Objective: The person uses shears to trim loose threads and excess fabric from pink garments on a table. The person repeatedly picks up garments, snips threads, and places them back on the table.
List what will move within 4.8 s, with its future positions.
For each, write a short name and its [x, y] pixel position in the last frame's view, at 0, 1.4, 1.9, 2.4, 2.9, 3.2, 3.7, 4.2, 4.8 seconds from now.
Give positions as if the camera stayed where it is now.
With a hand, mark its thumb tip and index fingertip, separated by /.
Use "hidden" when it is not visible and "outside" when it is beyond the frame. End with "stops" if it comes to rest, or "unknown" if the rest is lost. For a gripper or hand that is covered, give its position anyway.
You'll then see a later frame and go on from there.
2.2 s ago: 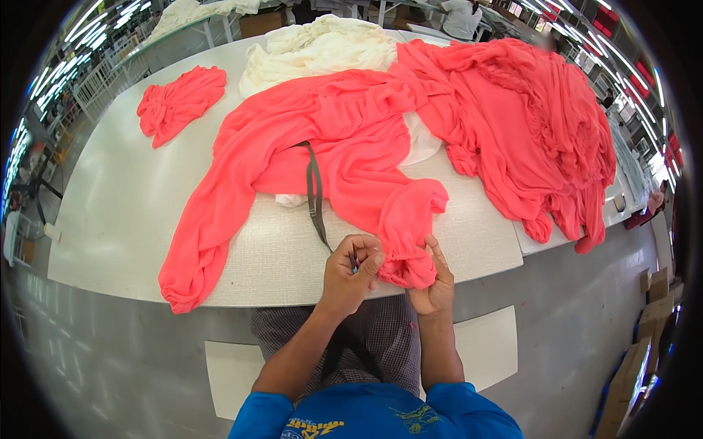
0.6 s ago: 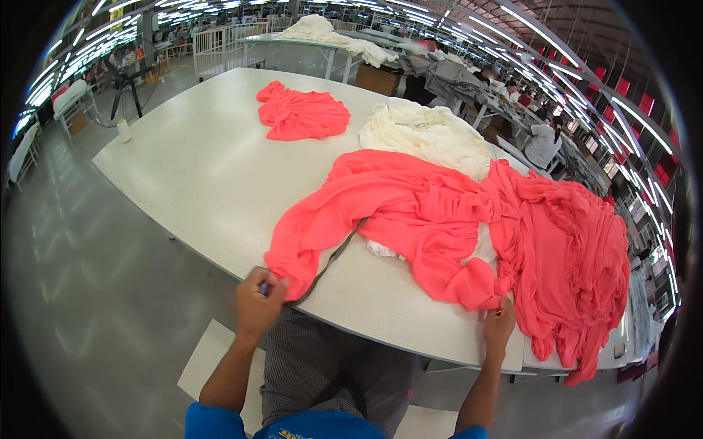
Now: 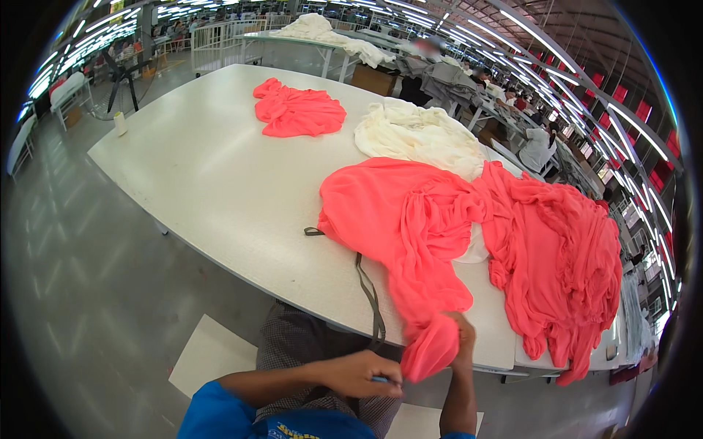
pink long-sleeved garment: [406, 230] [467, 225] [418, 203] [415, 225] [420, 229] [415, 226] [411, 230] [402, 232] [404, 233]
thread snips with dark lanyard: [382, 380] [282, 101] [262, 103] [311, 190] [375, 223] [357, 202] [344, 188] [337, 183] [337, 192]
left hand: [392, 392]/[394, 389] [313, 111]/[297, 121] [304, 122]/[276, 125] [335, 207]/[318, 207] [383, 232]/[375, 224] [368, 213]/[359, 209] [366, 206]/[349, 201] [361, 197]/[345, 195] [353, 205]/[344, 203]
right hand: [437, 331]/[441, 314] [551, 253]/[552, 245] [545, 142]/[547, 134] [411, 241]/[420, 228] [430, 239]/[432, 231] [414, 248]/[436, 231] [413, 253]/[419, 252] [453, 243]/[447, 246] [440, 251]/[447, 224]

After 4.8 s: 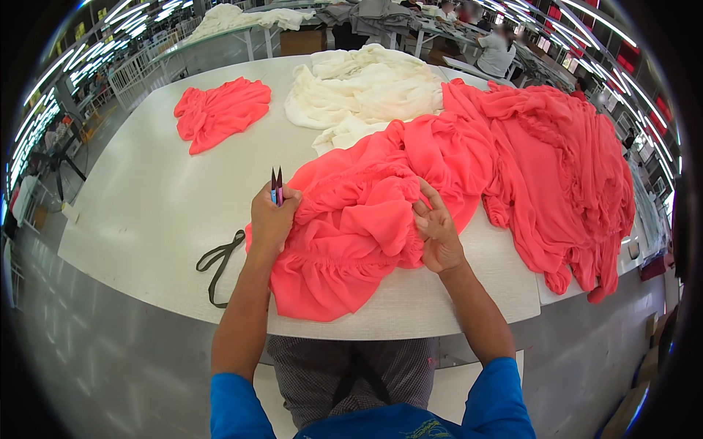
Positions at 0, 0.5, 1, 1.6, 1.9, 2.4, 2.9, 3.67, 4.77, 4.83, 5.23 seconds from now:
thread snips with dark lanyard: [277, 190] [298, 201] [259, 187] [231, 184] [242, 182] [258, 186] [259, 183] [269, 203] [273, 194] [271, 195] [277, 195]
left hand: [300, 195]/[289, 199] [319, 220]/[302, 212] [281, 187]/[270, 194] [257, 180]/[245, 186] [271, 187]/[256, 189] [284, 198]/[268, 199] [280, 183]/[274, 191] [277, 184]/[280, 179] [288, 195]/[281, 179] [287, 192]/[279, 177] [292, 192]/[284, 182]
right hand: [418, 219]/[417, 178] [398, 233]/[405, 183] [421, 221]/[419, 193] [463, 190]/[465, 183] [468, 187]/[461, 179] [473, 185]/[467, 178] [459, 189]/[457, 178] [364, 264]/[361, 249] [367, 267]/[364, 254] [390, 247]/[392, 238] [436, 256]/[445, 251]

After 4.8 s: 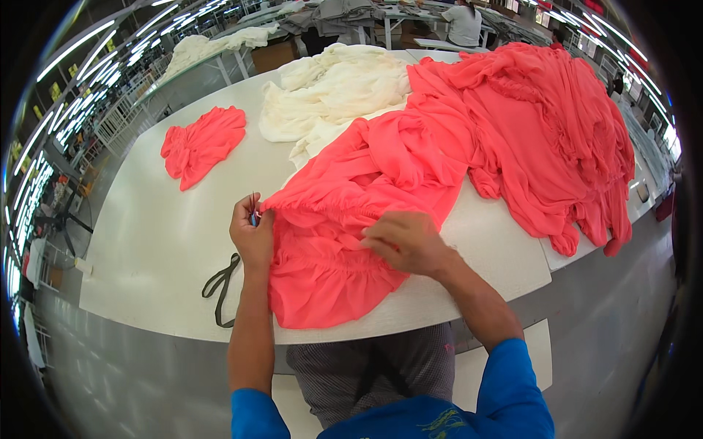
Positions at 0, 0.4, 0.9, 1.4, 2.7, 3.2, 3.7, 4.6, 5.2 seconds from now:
pink long-sleeved garment: [357, 211] [356, 217] [358, 217] [364, 228] [368, 222] [361, 233] [364, 226] [372, 227] [376, 228]
thread snips with dark lanyard: [255, 215] [261, 214] [266, 218] [253, 213] [359, 311] [368, 353] [299, 299] [297, 247] [293, 237]
left hand: [269, 209]/[260, 197] [274, 208]/[264, 201] [279, 208]/[271, 203] [266, 206]/[257, 199] [384, 306]/[378, 301] [385, 350]/[391, 340] [320, 289]/[316, 276] [317, 242]/[321, 241] [312, 225]/[321, 221]
right hand: [371, 243]/[371, 234] [426, 242]/[434, 236] [426, 243]/[422, 234] [445, 259]/[434, 266] [397, 316]/[401, 288] [419, 305]/[426, 277] [446, 289]/[451, 269] [465, 284]/[465, 268] [468, 279]/[469, 262]

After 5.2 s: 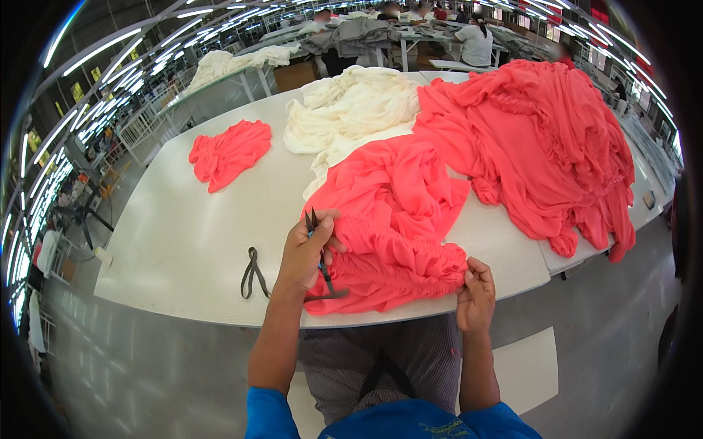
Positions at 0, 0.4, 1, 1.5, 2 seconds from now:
pink long-sleeved garment: [384, 225] [377, 227] [371, 227] [362, 237] [369, 235]
thread snips with dark lanyard: [313, 228] [320, 281] [374, 296] [336, 319] [342, 273]
left hand: [330, 218]/[337, 216] [335, 269]/[337, 262] [375, 299]/[380, 283] [340, 315]/[344, 303] [349, 269]/[343, 251]
right hand: [468, 275]/[469, 259] [463, 275]/[464, 261] [381, 266]/[374, 247] [416, 190]/[417, 190] [419, 205]/[419, 200]

